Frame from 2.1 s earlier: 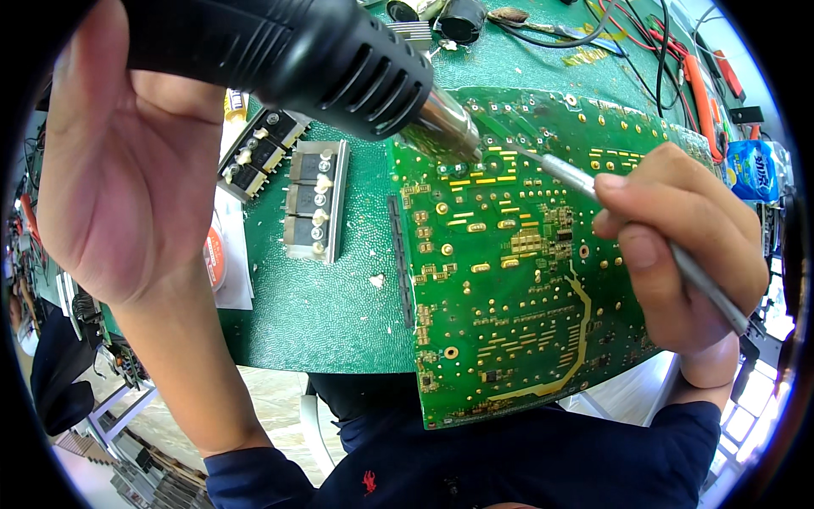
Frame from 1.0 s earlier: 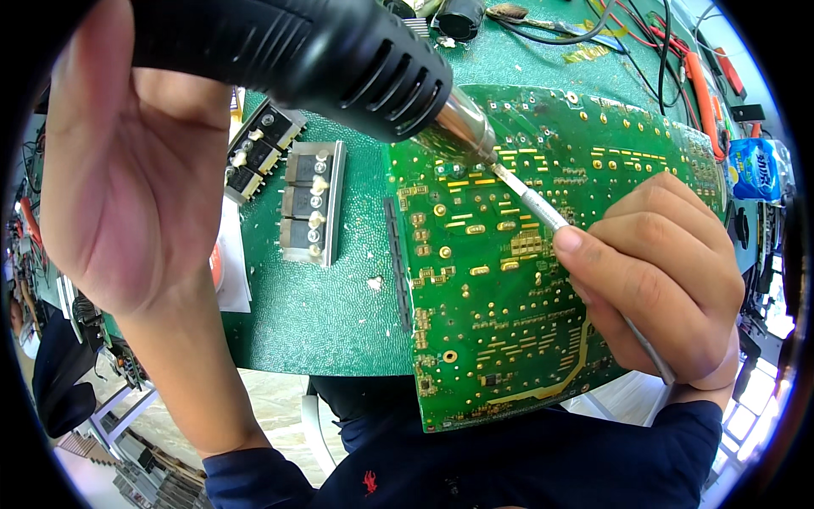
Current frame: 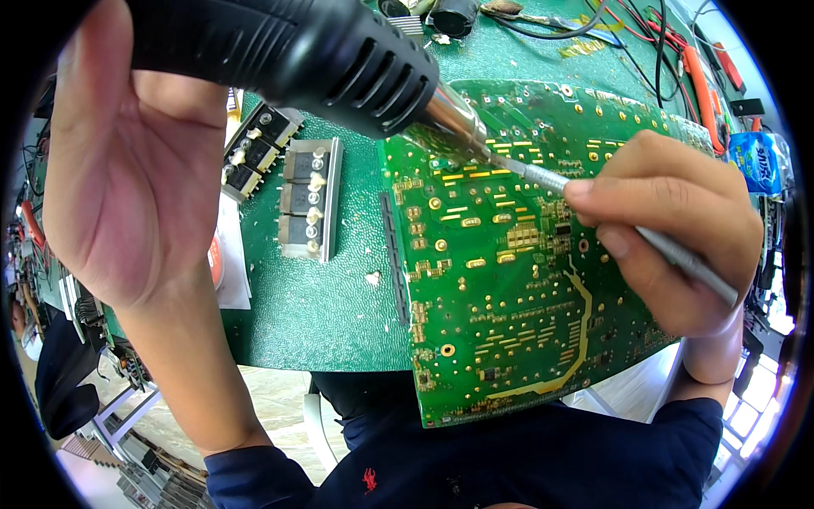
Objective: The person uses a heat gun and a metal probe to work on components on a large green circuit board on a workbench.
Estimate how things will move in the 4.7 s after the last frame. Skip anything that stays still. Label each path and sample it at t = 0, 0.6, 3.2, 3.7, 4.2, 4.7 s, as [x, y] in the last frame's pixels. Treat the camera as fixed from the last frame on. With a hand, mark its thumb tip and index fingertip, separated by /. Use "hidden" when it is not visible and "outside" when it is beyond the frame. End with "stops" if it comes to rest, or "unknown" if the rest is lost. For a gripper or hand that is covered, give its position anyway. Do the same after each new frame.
silver metal probe with blade tip: [621, 214] [647, 145] [539, 39] [503, 51] [496, 47] [549, 2]
right hand: [609, 229]/[575, 190] [645, 167]/[630, 121] outside/[534, 38] outside/[475, 45] outside/[477, 52] outside

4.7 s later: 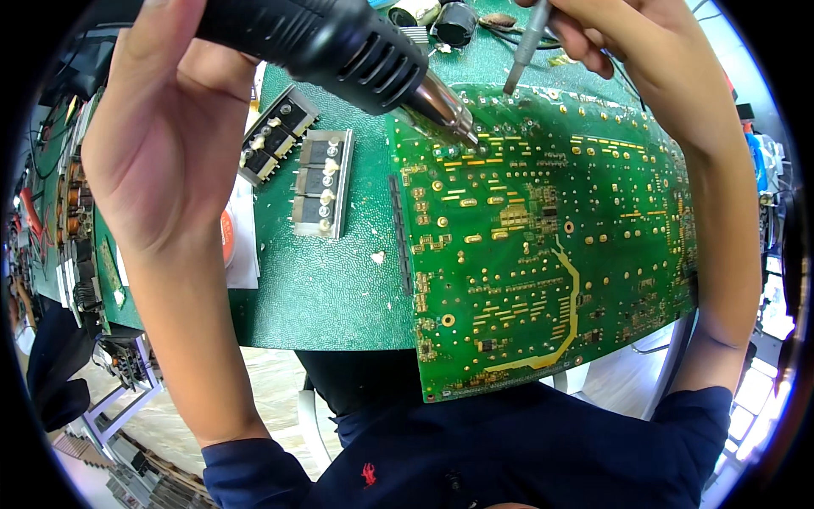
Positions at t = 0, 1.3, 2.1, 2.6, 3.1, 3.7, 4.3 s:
black heat gun: hidden [289, 61] [278, 54] [282, 49] [273, 47] stops
silver metal probe with blade tip: [539, 19] [535, 228] [527, 223] [526, 221] [527, 226] [528, 229] [528, 219]
right hand: outside/[525, 6] [543, 270]/[525, 220] [541, 274]/[520, 217] [544, 265]/[523, 218] [538, 258]/[528, 225] [541, 256]/[529, 229] [542, 274]/[521, 216]

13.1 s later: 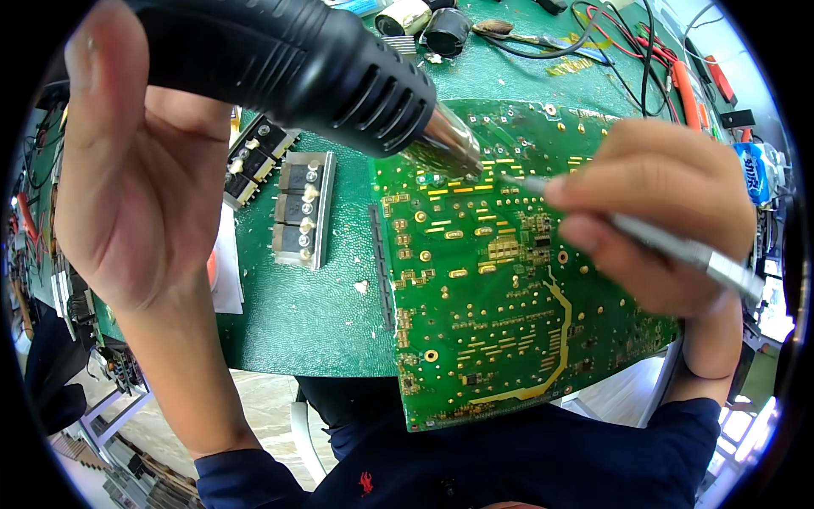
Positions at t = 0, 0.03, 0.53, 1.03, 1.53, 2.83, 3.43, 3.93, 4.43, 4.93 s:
black heat gun: [290, 64] [290, 64] [293, 78] [304, 78] [315, 78] [284, 74] [284, 67] [299, 65] [289, 73] [299, 77]
silver metal probe with blade tip: [633, 229] [628, 248] [573, 286] [567, 283] [566, 279] [606, 121] [584, 104] [625, 133] [607, 248] [558, 257]
right hand: [567, 222]/[557, 181] [564, 234]/[557, 191] [551, 271]/[536, 232] [549, 275]/[532, 231] [560, 270]/[533, 228] [611, 87]/[593, 109] [586, 68]/[570, 95] [626, 128]/[608, 121] [592, 260]/[590, 223] [564, 299]/[553, 251]

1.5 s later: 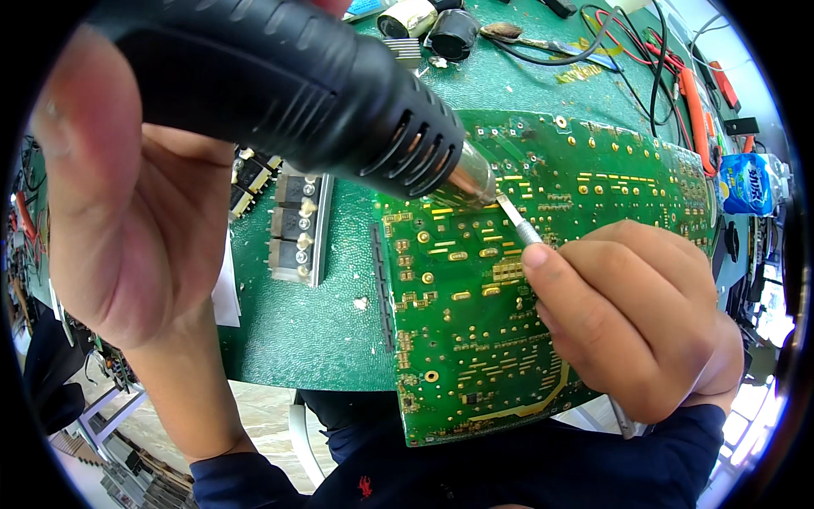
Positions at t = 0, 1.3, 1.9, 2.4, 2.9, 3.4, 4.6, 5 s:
black heat gun: [290, 89] [258, 85] [259, 77] [274, 75] [264, 84] [274, 89] [286, 79] [280, 80]
silver metal probe with blade tip: [566, 303] [612, 131] [589, 110] [634, 146] [611, 274] [558, 283] [549, 288] [548, 293]
right hand: [560, 290]/[532, 252] [621, 95]/[598, 116] [592, 72]/[573, 100] [637, 141]/[615, 131] [595, 285]/[594, 249] [563, 325]/[554, 281] [557, 324]/[531, 278] [556, 322]/[534, 284]

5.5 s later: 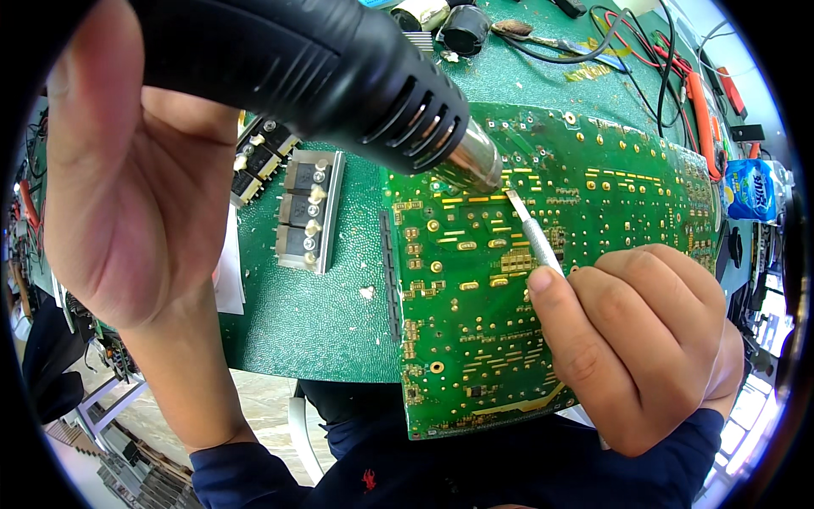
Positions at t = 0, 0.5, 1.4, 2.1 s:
black heat gun: [312, 66] hidden hidden [290, 56]
silver metal probe with blade tip: [556, 271] [553, 263] [553, 258] [588, 100]
right hand: [560, 307]/[541, 268] [558, 300]/[541, 262] [557, 294]/[544, 241] [595, 80]/[554, 98]

